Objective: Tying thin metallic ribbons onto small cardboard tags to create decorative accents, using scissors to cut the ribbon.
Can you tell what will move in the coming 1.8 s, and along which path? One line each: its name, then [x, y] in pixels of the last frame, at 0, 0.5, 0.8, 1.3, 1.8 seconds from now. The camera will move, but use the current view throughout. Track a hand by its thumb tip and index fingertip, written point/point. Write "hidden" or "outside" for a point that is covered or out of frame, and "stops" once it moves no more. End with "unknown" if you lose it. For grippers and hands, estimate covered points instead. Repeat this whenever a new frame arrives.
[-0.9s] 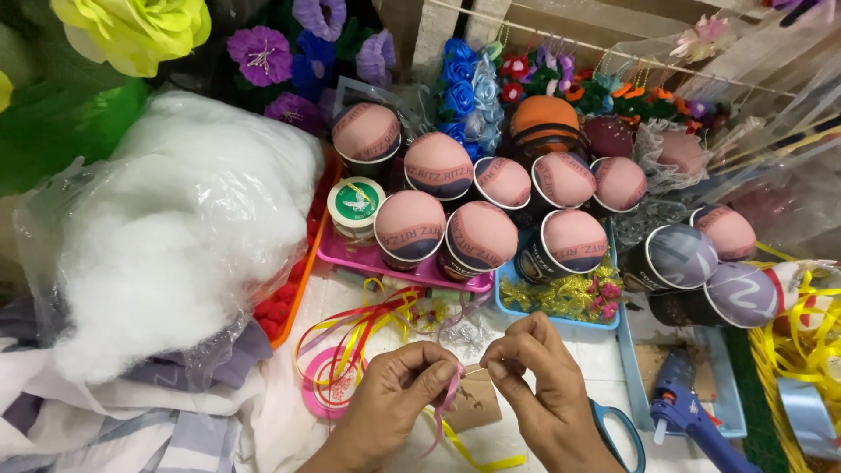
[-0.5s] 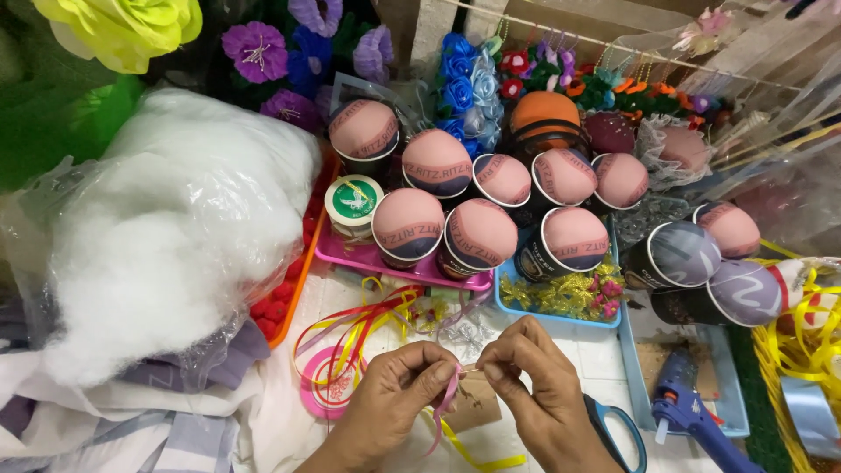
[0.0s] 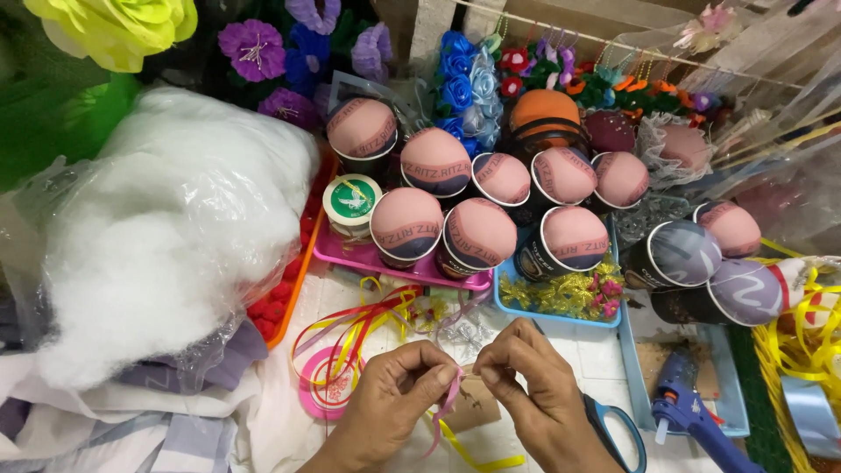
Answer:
right hand: [484, 366]/[479, 374] [479, 365]/[471, 359] [473, 368]/[468, 367] [470, 381]/[459, 380] [556, 358]/[553, 353]

